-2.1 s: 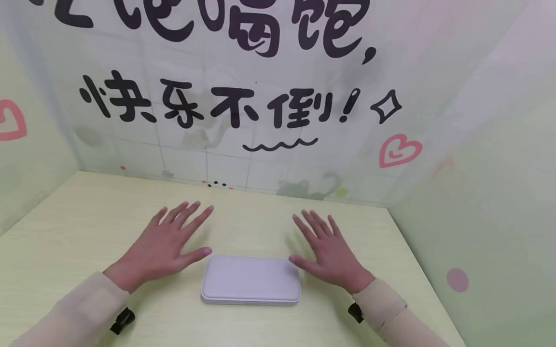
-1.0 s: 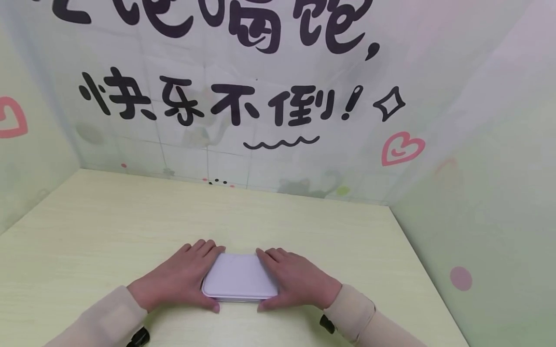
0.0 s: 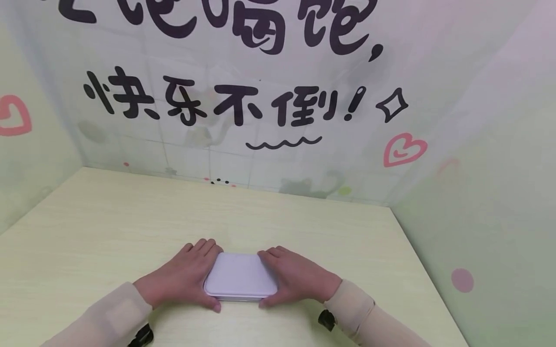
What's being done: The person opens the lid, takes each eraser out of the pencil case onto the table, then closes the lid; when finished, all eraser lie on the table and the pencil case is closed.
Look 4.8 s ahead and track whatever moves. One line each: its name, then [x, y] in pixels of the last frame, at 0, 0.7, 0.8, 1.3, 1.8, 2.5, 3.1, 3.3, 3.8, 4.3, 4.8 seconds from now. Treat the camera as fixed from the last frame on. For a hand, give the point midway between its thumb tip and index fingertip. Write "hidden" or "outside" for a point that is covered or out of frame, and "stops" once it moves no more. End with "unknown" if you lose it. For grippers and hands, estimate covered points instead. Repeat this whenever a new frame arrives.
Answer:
lavender pencil case: [245, 277] [247, 276] [248, 277] [248, 277] [251, 277] [257, 272] [259, 261] [261, 264] [256, 271] [255, 270] [251, 264]
left hand: [223, 286] [224, 285] [224, 285] [226, 281] [223, 280] [218, 278] [218, 280] [220, 282] [213, 287] [214, 281] [215, 275]
right hand: [260, 280] [261, 279] [262, 278] [262, 278] [264, 272] [278, 249] [297, 226] [298, 230] [294, 243] [293, 244] [290, 240]

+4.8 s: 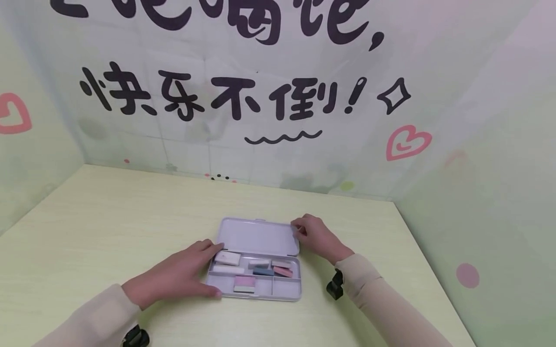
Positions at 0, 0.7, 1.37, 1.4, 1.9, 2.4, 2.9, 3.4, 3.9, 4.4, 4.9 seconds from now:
dark blue eraser: [262, 272] [262, 272] [262, 272] [262, 272] [262, 272] [262, 274] [261, 273] [262, 271] [280, 247] [307, 230] [321, 226]
right hand: [294, 232] [294, 231] [294, 230] [294, 229] [261, 263] [261, 275] [263, 274] [266, 271] [285, 250] [310, 232] [325, 227]

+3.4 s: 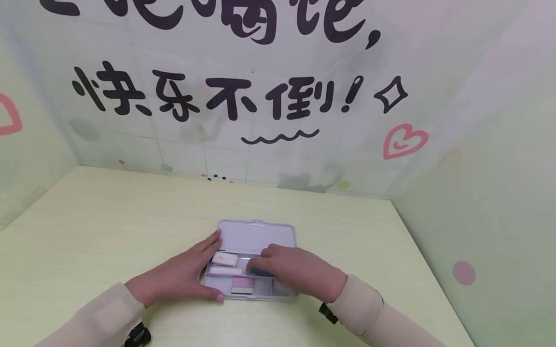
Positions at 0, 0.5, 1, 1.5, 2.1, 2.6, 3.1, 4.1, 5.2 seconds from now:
dark blue eraser: [260, 272] [279, 248] [304, 230] [319, 225] [327, 222] stops
right hand: [264, 272] [283, 250] [308, 232] [323, 227] [331, 225] [331, 224] [332, 224] [280, 262] [278, 264]

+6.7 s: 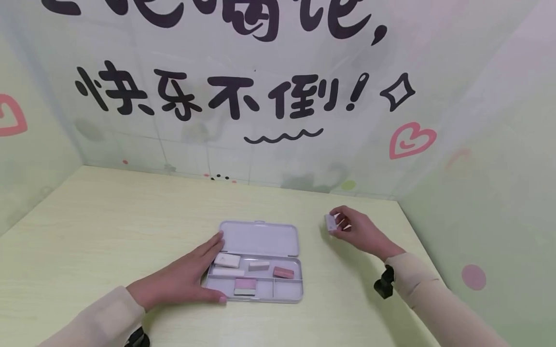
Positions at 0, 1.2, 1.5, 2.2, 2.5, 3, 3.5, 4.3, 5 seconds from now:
pale grayish-pink eraser: [331, 223] [355, 225] stops
small pinkish-white eraser: [259, 265] [259, 265] [259, 265] [259, 265] [259, 265] [259, 265] [258, 266] [257, 267] [265, 246]
right hand: [333, 226] [358, 229] [359, 230] [359, 230] [354, 225] [290, 236] [260, 270] [259, 267] [267, 250]

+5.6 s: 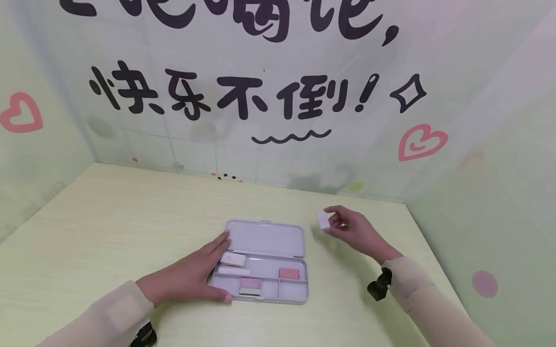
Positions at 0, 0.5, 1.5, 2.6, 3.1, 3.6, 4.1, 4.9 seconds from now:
small pinkish-white eraser: [324, 221] [368, 222] [389, 234] stops
right hand: [325, 223] [372, 227] [395, 239] [394, 233] [332, 225] [268, 276] [247, 294] [248, 288]

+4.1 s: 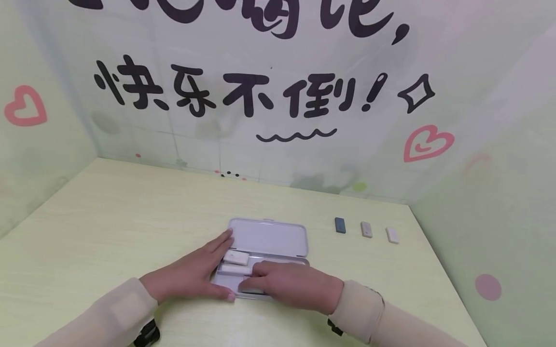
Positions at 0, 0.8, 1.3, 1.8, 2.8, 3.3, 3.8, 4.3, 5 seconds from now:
pale green eraser: [252, 291] [250, 287] [253, 256] [265, 252] [342, 252] [347, 257] stops
right hand: [251, 293] [252, 287] [254, 261] [267, 256] [344, 257] [348, 261] [350, 262] [351, 262] [318, 260]

